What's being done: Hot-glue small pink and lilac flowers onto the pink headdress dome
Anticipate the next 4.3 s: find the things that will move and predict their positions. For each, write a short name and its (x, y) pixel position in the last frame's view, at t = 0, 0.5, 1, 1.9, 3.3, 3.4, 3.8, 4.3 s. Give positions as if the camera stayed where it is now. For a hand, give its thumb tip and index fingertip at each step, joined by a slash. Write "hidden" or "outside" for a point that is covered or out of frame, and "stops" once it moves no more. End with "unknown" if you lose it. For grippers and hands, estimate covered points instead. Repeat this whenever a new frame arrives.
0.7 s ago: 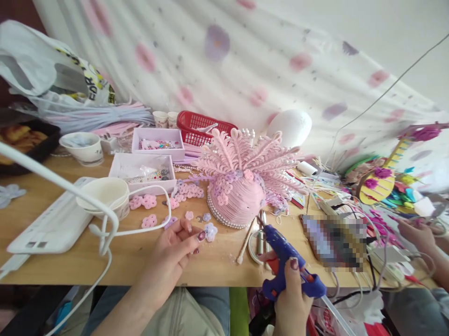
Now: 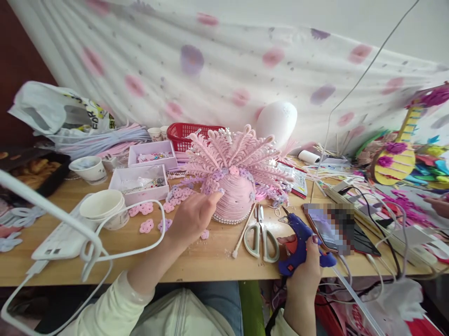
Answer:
blue hot glue gun: (304, 243) (304, 243) (303, 242) (301, 239) (296, 236) (297, 236) (297, 237) (295, 239)
small lilac flower: (220, 190) (220, 178) stops
left hand: (211, 204)/(222, 200) (213, 185)/(220, 176) (206, 188)/(220, 181) (183, 175)/(189, 173) (159, 209)/(168, 212) (166, 204)/(178, 203) (183, 207)/(190, 208) (172, 200)/(182, 199)
right hand: (309, 236)/(298, 234) (306, 235)/(291, 238) (306, 238)/(291, 234) (303, 233)/(293, 236) (298, 231)/(291, 234) (299, 231)/(294, 233) (296, 231)/(288, 235) (297, 231)/(289, 236)

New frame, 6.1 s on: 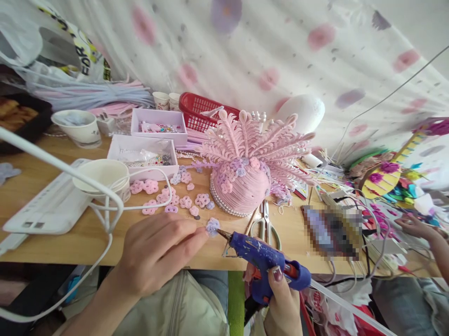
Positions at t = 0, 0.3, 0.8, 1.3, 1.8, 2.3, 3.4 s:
blue hot glue gun: (267, 261) (268, 260) (269, 256) (291, 248) (307, 242) (305, 239) (303, 239)
small lilac flower: (213, 227) (213, 228) (215, 228) (235, 202) (236, 183) stops
left hand: (201, 231)/(201, 237) (201, 232)/(203, 236) (199, 232)/(208, 237) (232, 203)/(226, 208) (239, 186)/(227, 186) (225, 184)/(222, 180) (224, 213)/(232, 183)
right hand: (268, 263)/(259, 259) (270, 265)/(258, 277) (266, 261)/(259, 256) unknown

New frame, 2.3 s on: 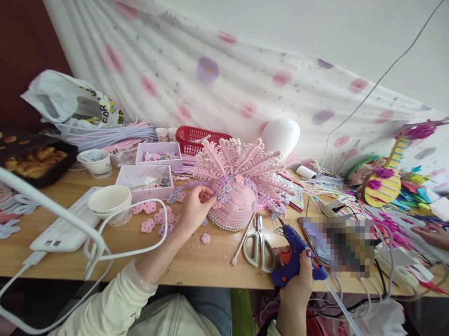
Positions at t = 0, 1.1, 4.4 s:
blue hot glue gun: (297, 251) (295, 250) (265, 258)
left hand: (214, 200)/(211, 197) (215, 228)/(221, 199) (197, 233)/(210, 234)
right hand: (302, 249)/(289, 247) (298, 246)/(289, 249) (268, 251)/(259, 258)

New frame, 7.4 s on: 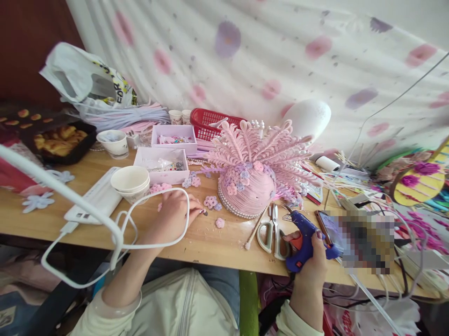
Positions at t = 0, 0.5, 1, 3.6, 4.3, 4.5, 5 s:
blue hot glue gun: (309, 237) (308, 237) (309, 238) (295, 272) (313, 243) (316, 238) (314, 238)
pink crocheted flower: (210, 202) (211, 203) (212, 245) (237, 226) (257, 170) stops
left hand: (198, 207)/(201, 211) (205, 202)/(206, 205) (194, 207)/(201, 218) (212, 238)/(233, 235) (252, 173)/(247, 175) (252, 171)/(246, 173) (243, 171)/(247, 164)
right hand: (313, 231)/(296, 234) (314, 231)/(295, 234) (312, 230)/(295, 235) (292, 276)/(284, 256) unknown

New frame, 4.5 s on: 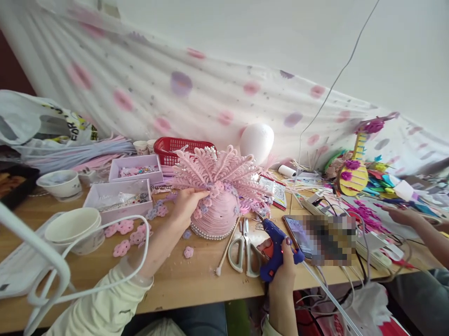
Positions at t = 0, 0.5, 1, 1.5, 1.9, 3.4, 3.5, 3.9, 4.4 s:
left hand: (212, 192)/(208, 194) (204, 193)/(208, 185) (212, 206)/(217, 193) (210, 204)/(216, 191) (210, 201)/(216, 193) (130, 244)/(138, 244) (132, 245)/(137, 246) (138, 225)/(146, 222) (145, 217)/(145, 216)
right hand: (283, 238)/(266, 247) (280, 238)/(263, 246) (274, 237)/(259, 247) stops

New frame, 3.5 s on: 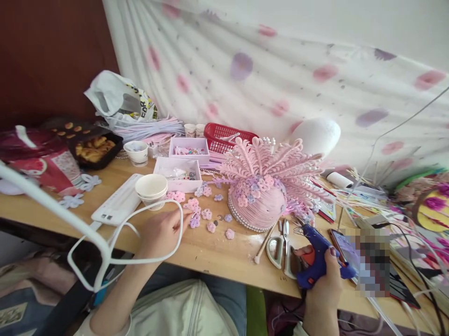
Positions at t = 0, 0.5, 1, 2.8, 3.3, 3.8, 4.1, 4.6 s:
blue hot glue gun: (321, 252) (322, 254) (322, 254) hidden hidden (333, 276) (330, 268) (328, 266)
small pale blue flower: hidden hidden hidden (250, 223) (252, 220) (247, 199) (255, 196) (266, 195)
left hand: (187, 215)/(189, 217) (191, 199)/(195, 198) (195, 193)/(195, 193) (233, 222)/(243, 226) (238, 220)/(246, 224) (252, 207)/(243, 210) (262, 206)/(252, 208) (274, 201)/(261, 208)

